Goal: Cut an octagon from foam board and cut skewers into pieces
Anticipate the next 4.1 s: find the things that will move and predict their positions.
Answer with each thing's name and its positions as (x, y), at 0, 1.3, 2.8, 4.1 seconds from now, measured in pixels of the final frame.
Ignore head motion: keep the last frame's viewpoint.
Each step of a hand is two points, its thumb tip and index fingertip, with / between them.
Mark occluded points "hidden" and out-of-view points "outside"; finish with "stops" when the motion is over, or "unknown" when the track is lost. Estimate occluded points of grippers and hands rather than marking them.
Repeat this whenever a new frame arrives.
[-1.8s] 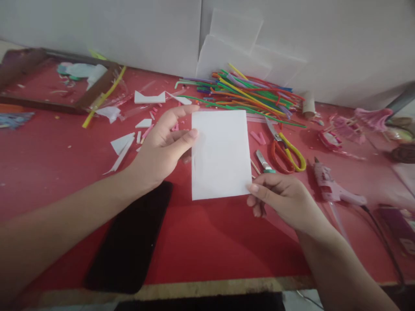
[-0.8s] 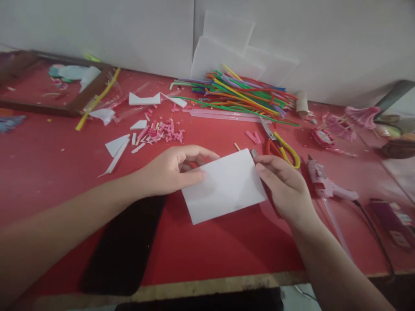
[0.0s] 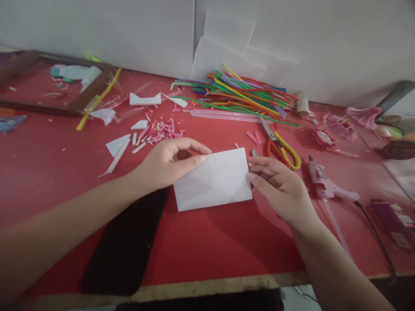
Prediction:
white foam board: (212, 180) (212, 223) (210, 220) (210, 220)
short wooden skewer piece: hidden (236, 181) (233, 202) (233, 197)
left hand: (210, 160)/(209, 154) (230, 248)/(238, 232) (222, 225)/(230, 212) (223, 224)/(232, 212)
right hand: (248, 175)/(245, 165) (244, 182)/(244, 186) (244, 205)/(245, 209) (248, 200)/(245, 204)

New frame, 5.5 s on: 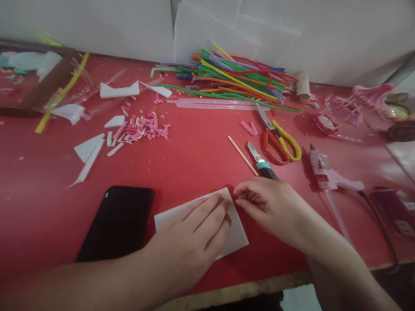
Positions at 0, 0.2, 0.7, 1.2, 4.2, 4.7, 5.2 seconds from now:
black and teal utility knife: (267, 171) (267, 171) (267, 171) (267, 171) hidden (266, 211) (286, 219)
right hand: (241, 198)/(236, 201) (247, 190)/(242, 189) (247, 188)/(243, 189) (266, 170)/(267, 162) unknown

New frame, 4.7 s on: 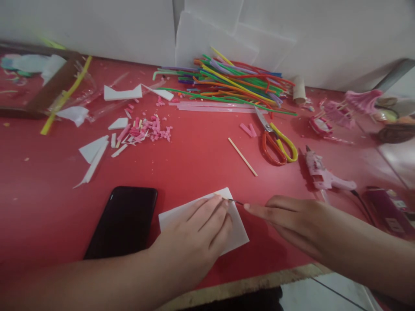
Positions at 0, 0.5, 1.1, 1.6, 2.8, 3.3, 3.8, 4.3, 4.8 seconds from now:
white foam board: (204, 225) (204, 225) (204, 225) (204, 225) (210, 131) (250, 111) (193, 162) (202, 189) (209, 189)
black and teal utility knife: (266, 210) (284, 216) (263, 157) (261, 165) hidden (270, 167) (270, 167) (266, 171) (275, 157)
short wooden skewer piece: (224, 199) (224, 198) hidden hidden hidden hidden hidden hidden (164, 144)
left hand: (220, 237)/(230, 218) (218, 235)/(230, 219) (218, 209)/(226, 198) (198, 161)/(199, 163) (169, 143)/(181, 142) (184, 178)/(188, 154) (180, 153)/(153, 119) (196, 191)/(195, 158) (202, 198)/(208, 173)
right hand: (285, 229)/(243, 221) (285, 215)/(256, 199) (257, 156)/(255, 144) (253, 170)/(244, 152) (242, 165)/(238, 165) (265, 151)/(265, 156) (234, 174)/(231, 181) (260, 171)/(253, 159) (270, 159)/(278, 142)

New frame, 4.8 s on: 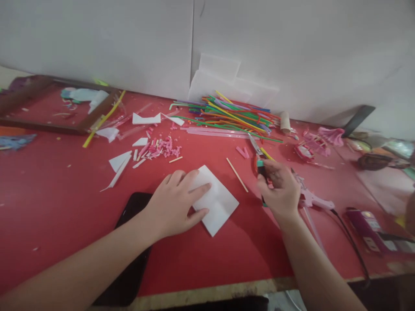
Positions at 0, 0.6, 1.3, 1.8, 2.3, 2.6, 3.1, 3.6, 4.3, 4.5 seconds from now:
white foam board: (209, 200) (206, 203) (199, 211) (194, 206) stops
black and teal utility knife: (263, 175) (268, 180) (258, 195) (248, 217) (245, 217) (243, 218) (241, 219) (243, 221) (254, 241) (257, 243)
left hand: (203, 206)/(209, 185) (207, 243)/(219, 199) (199, 234)/(211, 202) (216, 224)/(221, 203) (214, 226)/(219, 203) (211, 225)/(218, 203) (215, 225)/(217, 203) (216, 225)/(218, 202) (219, 226)/(218, 204) (218, 236)/(217, 203)
right hand: (260, 176)/(265, 163) (269, 167)/(260, 163) (253, 182)/(245, 173) (240, 216)/(227, 201) (237, 216)/(224, 202) (236, 216)/(220, 201) (235, 216)/(217, 204) (238, 218)/(220, 205) (249, 235)/(231, 219) (254, 237)/(236, 220)

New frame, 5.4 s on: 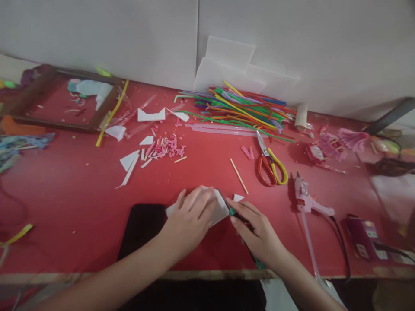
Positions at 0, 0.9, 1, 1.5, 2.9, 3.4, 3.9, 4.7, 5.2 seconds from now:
white foam board: (198, 212) (197, 211) (196, 211) (197, 211) (196, 211) (198, 218) (202, 222) stops
black and teal utility knife: (240, 222) (240, 225) (240, 226) (237, 225) (246, 251) (250, 247) (241, 232) (236, 229) (233, 229)
thin white foam strip: hidden hidden hidden hidden (223, 201) (230, 205) (240, 198) stops
right hand: (234, 216)/(224, 202) (233, 219)/(223, 204) (233, 219)/(223, 204) (233, 218)/(220, 202) (246, 252)/(232, 230) (250, 245)/(237, 224) (239, 224)/(229, 207) (232, 225)/(219, 207) (232, 220)/(217, 204)

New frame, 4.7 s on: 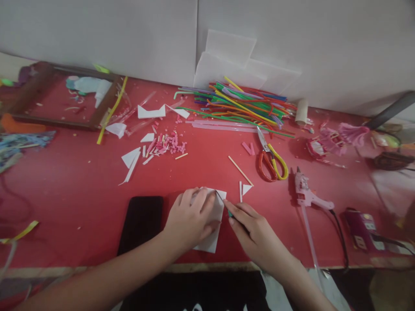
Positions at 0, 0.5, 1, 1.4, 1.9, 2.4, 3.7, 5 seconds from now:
black and teal utility knife: (237, 223) (235, 222) (237, 226) (243, 238) (254, 235) (237, 223) (231, 225) (255, 267)
left hand: (212, 217)/(214, 196) (216, 217)/(215, 194) (218, 216)/(214, 194) (218, 215)/(214, 194) (208, 213)/(206, 188) (209, 215)/(216, 197) stops
right hand: (233, 219)/(221, 202) (233, 214)/(219, 199) (236, 220)/(221, 205) (243, 235)/(227, 214) (251, 230)/(239, 210) (232, 216)/(220, 200) (230, 219)/(217, 201) (257, 265)/(238, 238)

